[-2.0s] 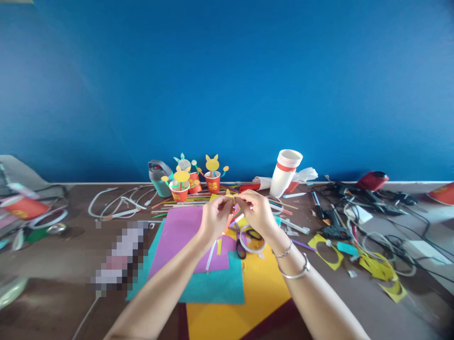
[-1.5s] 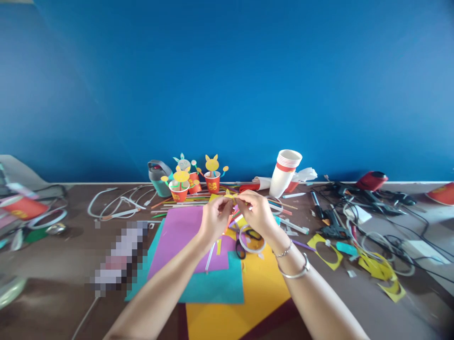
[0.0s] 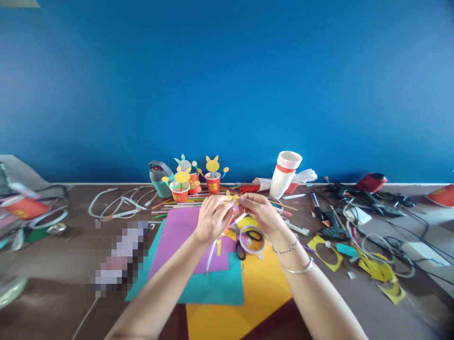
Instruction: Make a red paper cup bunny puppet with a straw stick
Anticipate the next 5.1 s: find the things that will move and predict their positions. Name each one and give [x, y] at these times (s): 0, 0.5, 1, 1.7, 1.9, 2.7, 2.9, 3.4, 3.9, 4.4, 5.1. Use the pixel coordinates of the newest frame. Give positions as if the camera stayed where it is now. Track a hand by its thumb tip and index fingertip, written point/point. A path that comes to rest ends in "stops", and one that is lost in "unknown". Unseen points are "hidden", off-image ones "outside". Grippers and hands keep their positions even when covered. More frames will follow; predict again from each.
red cup bunny puppet with straw stick: [228, 215] [225, 218] [224, 217] [237, 207] [238, 207] [240, 208] [240, 208] [240, 209] [242, 209] [241, 210] [224, 196]
right hand: [237, 198]/[240, 206] [236, 198]/[237, 203] [245, 191]/[246, 197] [245, 188]/[243, 195] [244, 188]/[243, 194] [244, 191]/[244, 196] [245, 192]/[243, 194] [243, 191]/[245, 199] [243, 191]/[244, 200] [243, 190]/[244, 198] [234, 224]/[242, 228]

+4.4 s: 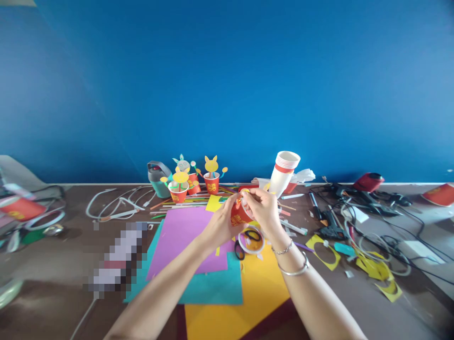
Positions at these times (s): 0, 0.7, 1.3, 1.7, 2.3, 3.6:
red cup bunny puppet with straw stick: [240, 210] [223, 196] stops
left hand: [244, 225]/[242, 195] [232, 198]/[225, 188] [234, 199]/[226, 186] [232, 197]/[223, 185] [233, 199]/[222, 189] [235, 200]/[227, 189]
right hand: [242, 190]/[243, 198] [233, 224]/[241, 228] [229, 218]/[235, 224] [229, 221]/[233, 226] [228, 220]/[230, 224] [230, 224]/[233, 229]

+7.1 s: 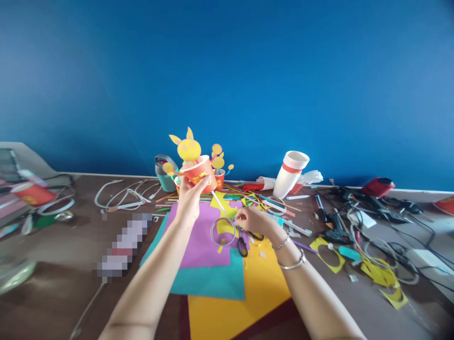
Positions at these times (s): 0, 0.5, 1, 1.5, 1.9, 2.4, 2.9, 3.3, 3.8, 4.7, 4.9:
red cup bunny puppet with straw stick: [198, 174] [202, 175] [208, 178] [233, 196] [233, 196] [234, 197] [231, 195] [223, 188] [223, 187] [229, 189] [224, 186]
black-handled scissors: [243, 242] [248, 244] [259, 231] [248, 224] [248, 224] [248, 226] [250, 227] [245, 236] stops
left hand: [211, 175]/[201, 166] [214, 176]/[205, 168] [219, 180]/[211, 171] [239, 206]/[236, 190] [239, 203]/[237, 191] [239, 205]/[237, 190] [238, 201]/[235, 186] [234, 192]/[226, 179] [234, 192]/[226, 181] [240, 197]/[232, 182] [236, 196]/[225, 180]
right hand: [240, 223]/[239, 225] [249, 239]/[242, 230] [269, 234]/[258, 230] [245, 236]/[240, 227] [241, 240]/[239, 230] [241, 241]/[247, 235] [244, 241]/[249, 236] [249, 242]/[247, 233] [227, 208]/[224, 207] [231, 215]/[230, 216] [237, 202]/[236, 198]

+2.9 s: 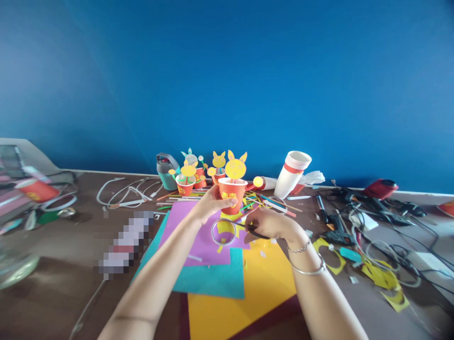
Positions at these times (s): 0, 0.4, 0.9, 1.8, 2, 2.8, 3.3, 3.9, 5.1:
red cup bunny puppet with straw stick: [232, 194] [224, 187] [224, 186] [230, 188] [225, 185] [239, 176] stops
red cup bunny puppet with green straws: [185, 186] [185, 186] [185, 186] [185, 186] [185, 186] [184, 182] [184, 182] [177, 182] [182, 185]
black-handled scissors: [250, 227] [246, 235] stops
left hand: [239, 200]/[236, 185] [235, 191]/[227, 178] [235, 191]/[227, 180] [241, 197]/[233, 181] [237, 196]/[226, 179] [199, 189]/[201, 184] [191, 188]/[193, 182] [186, 183]/[190, 179] [209, 184]/[213, 180]
right hand: [244, 241]/[249, 235] [250, 241]/[248, 232] [228, 207]/[225, 206] [232, 214]/[231, 215] [238, 201]/[237, 197] [235, 176]/[240, 173] [232, 182]/[241, 178] [239, 185]/[243, 182] [304, 164]/[298, 164]

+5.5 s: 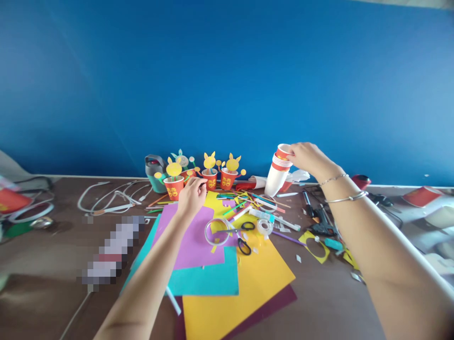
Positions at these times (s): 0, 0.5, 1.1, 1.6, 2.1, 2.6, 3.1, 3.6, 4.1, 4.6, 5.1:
black-handled scissors: [240, 235] [240, 235] [240, 235] [241, 238] [248, 230] [245, 238] [241, 235] stops
red paper cup: [284, 154] [240, 177] [197, 173] [212, 200] [214, 204] [222, 213] [214, 208] stops
left hand: [203, 185]/[207, 182] [236, 201]/[229, 174] [208, 182]/[196, 171] [219, 212]/[209, 199] [213, 213]/[209, 199] [225, 223]/[218, 204] [217, 215]/[209, 201] stops
right hand: [291, 155]/[289, 159] [254, 177]/[251, 179] [159, 304]/[169, 285] [244, 233]/[233, 220] [237, 222]/[240, 201] [235, 224]/[227, 216] stops

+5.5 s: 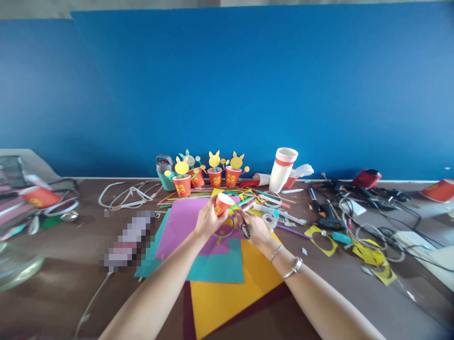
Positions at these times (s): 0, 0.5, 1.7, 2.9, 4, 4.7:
red paper cup: [223, 204] [221, 203] [224, 214] [223, 209] [221, 205] hidden
left hand: [225, 209]/[220, 196] [224, 206]/[216, 189] [223, 207]/[227, 204] [224, 207]/[227, 209] [224, 204]/[228, 204] unknown

